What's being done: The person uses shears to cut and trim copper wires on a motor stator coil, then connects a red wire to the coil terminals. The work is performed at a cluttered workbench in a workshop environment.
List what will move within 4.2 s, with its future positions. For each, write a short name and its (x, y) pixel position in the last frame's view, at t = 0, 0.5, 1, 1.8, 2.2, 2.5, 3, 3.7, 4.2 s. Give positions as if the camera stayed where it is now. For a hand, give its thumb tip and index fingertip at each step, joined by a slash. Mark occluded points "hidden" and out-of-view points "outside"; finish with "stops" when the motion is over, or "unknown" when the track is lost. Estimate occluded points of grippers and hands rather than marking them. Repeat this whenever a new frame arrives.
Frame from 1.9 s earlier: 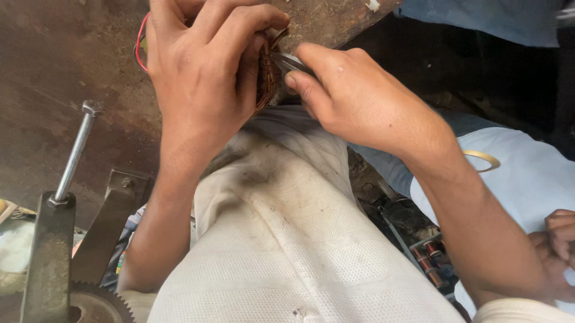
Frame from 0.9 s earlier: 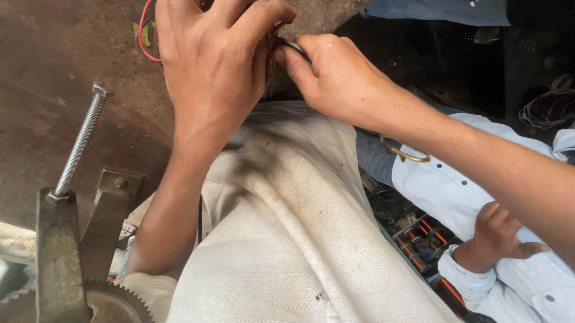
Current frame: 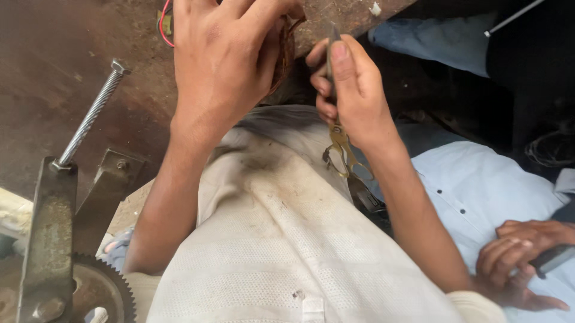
brass-handled shears: (336, 112) (332, 86) (336, 87) (337, 101) (351, 110) (353, 113) (354, 113) (394, 88) (352, 125)
copper-wound motor stator: (243, 40) (260, 57) (263, 57) (260, 58) (255, 56) (260, 57) (241, 43) (235, 48) (222, 48)
left hand: (262, 30)/(284, 15) (255, 42)/(282, 24) (254, 41)/(282, 28) (259, 45)/(289, 37) (257, 36)/(270, 37) (264, 48)/(271, 36) (294, 77)/(267, 45) (291, 80)/(266, 54) (278, 72)/(251, 49)
right hand: (335, 43)/(310, 64) (303, 42)/(298, 34) (319, 44)/(308, 44) (354, 55)/(332, 53) (326, 88)/(316, 72) (324, 88)/(310, 74) (324, 90)/(307, 70) (309, 81)/(327, 84) (284, 69)/(301, 86)

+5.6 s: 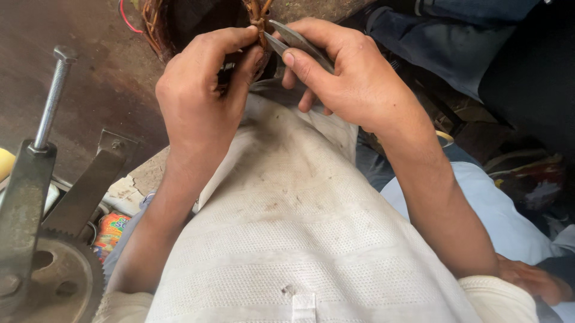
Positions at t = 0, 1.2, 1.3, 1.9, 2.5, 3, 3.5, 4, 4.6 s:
brass-handled shears: (355, 94) (379, 76) (377, 71) (331, 100) (317, 77) (324, 76) (333, 82) (369, 105) (344, 115)
copper-wound motor stator: (207, 22) (208, 22) (200, 19) (197, 16) (207, 54) (211, 58) (214, 57) (225, 46) (231, 30)
left hand: (260, 50)/(247, 40) (257, 55)/(250, 43) (255, 53)/(249, 43) (249, 55)/(245, 49) (223, 57)/(244, 22) (219, 47)/(230, 33) (224, 38)/(230, 23) (260, 78)/(257, 59) (278, 48)/(274, 28)
right hand: (289, 58)/(278, 43) (272, 42)/(294, 43) (273, 42)/(290, 46) (265, 40)/(285, 57) (273, 45)/(273, 24) (276, 48)/(275, 42) (300, 42)/(300, 29) (411, 33)/(376, 36) (308, 58)/(294, 64)

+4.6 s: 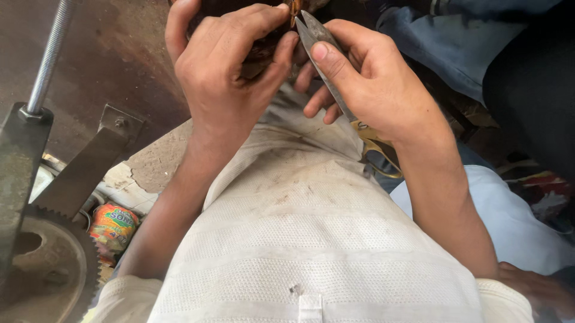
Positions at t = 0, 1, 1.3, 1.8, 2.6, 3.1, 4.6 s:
brass-handled shears: (349, 108) (361, 87) (355, 88) (336, 96) (367, 104) (397, 65) (396, 64)
copper-wound motor stator: (235, 16) outside outside outside outside outside outside
left hand: (283, 36)/(279, 14) (268, 26)/(263, 3) (265, 20)/(252, 3) (267, 10)/outside (274, 24)/(266, 9) (274, 23)/(264, 10) (278, 9)/outside
right hand: (313, 48)/(299, 54) (281, 28)/(301, 62) (291, 25)/(307, 63) (304, 45)/(292, 36) (295, 35)/(291, 67) (303, 27)/(305, 59) outside

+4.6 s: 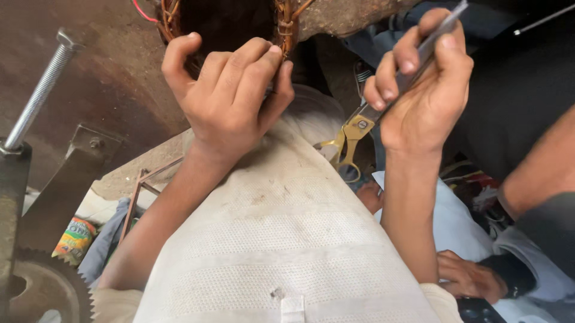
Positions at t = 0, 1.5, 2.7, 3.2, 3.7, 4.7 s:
brass-handled shears: (377, 106) (337, 143) (332, 128) (388, 18) outside outside
copper-wound motor stator: (227, 20) (235, 13) (226, 11) (270, 16) (271, 26) (260, 37)
left hand: (279, 61)/(272, 51) (282, 63)/(276, 56) (275, 61)/(271, 50) (338, 51)/(305, 36) (336, 71)/(308, 47) (308, 87)/(299, 80)
right hand: (447, 38)/(412, 38) (311, 89)/(303, 116) (314, 78)/(314, 104) unknown

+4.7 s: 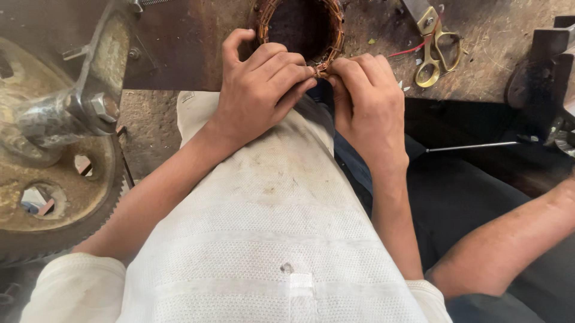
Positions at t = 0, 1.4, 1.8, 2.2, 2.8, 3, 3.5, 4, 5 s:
copper-wound motor stator: (299, 29) (317, 18) (311, 17) (306, 12) (303, 3) outside outside (300, 4) (306, 7)
red lead wire with sleeve: (400, 53) (392, 97) (380, 98) (381, 69) (372, 53) (378, 59) (368, 61) (372, 74) (370, 61)
left hand: (308, 83)/(305, 75) (304, 79)/(303, 70) (299, 74)/(300, 69) (292, 67)/(299, 61) (295, 63)/(303, 50) (297, 64)/(301, 48) (296, 61)/(300, 47) (301, 71)/(307, 61) (306, 81)/(304, 56)
right hand: (334, 77)/(333, 66) (320, 77)/(330, 65) (317, 74)/(325, 63) (316, 74)/(322, 56) (312, 67)/(320, 53) (312, 70)/(319, 56) (316, 75)/(328, 61) (316, 78)/(325, 63) (319, 83)/(322, 72)

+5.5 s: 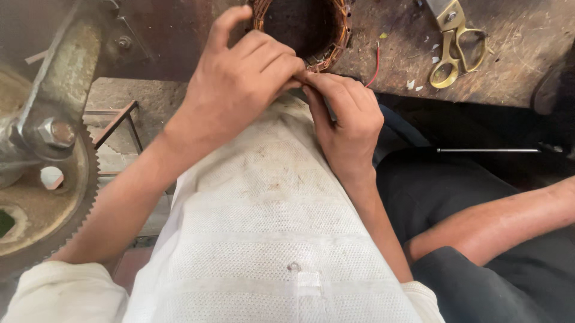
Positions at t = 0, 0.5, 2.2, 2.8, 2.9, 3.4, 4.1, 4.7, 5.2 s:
copper-wound motor stator: (299, 22) (297, 25) (296, 56) (296, 56) (296, 56) (296, 56) (296, 59) (285, 52) (280, 51)
red lead wire with sleeve: (370, 81) (360, 91) (275, 135) (277, 114) (278, 110) (285, 96) (294, 103) (317, 110) (376, 59)
left hand: (292, 82)/(291, 67) (290, 77)/(290, 74) (292, 84)/(287, 89) (280, 61)/(286, 55) (278, 88)/(279, 76) (287, 110)/(279, 99) (283, 96)/(288, 72) (280, 86)/(290, 72) (283, 84)/(282, 83)
right hand: (305, 91)/(312, 77) (303, 94)/(312, 85) (313, 95)/(318, 83) (316, 98)/(321, 91) (316, 96)/(321, 88) (316, 96)/(321, 89) (327, 86)/(333, 80) (307, 118)/(313, 108) (352, 44)/(366, 40)

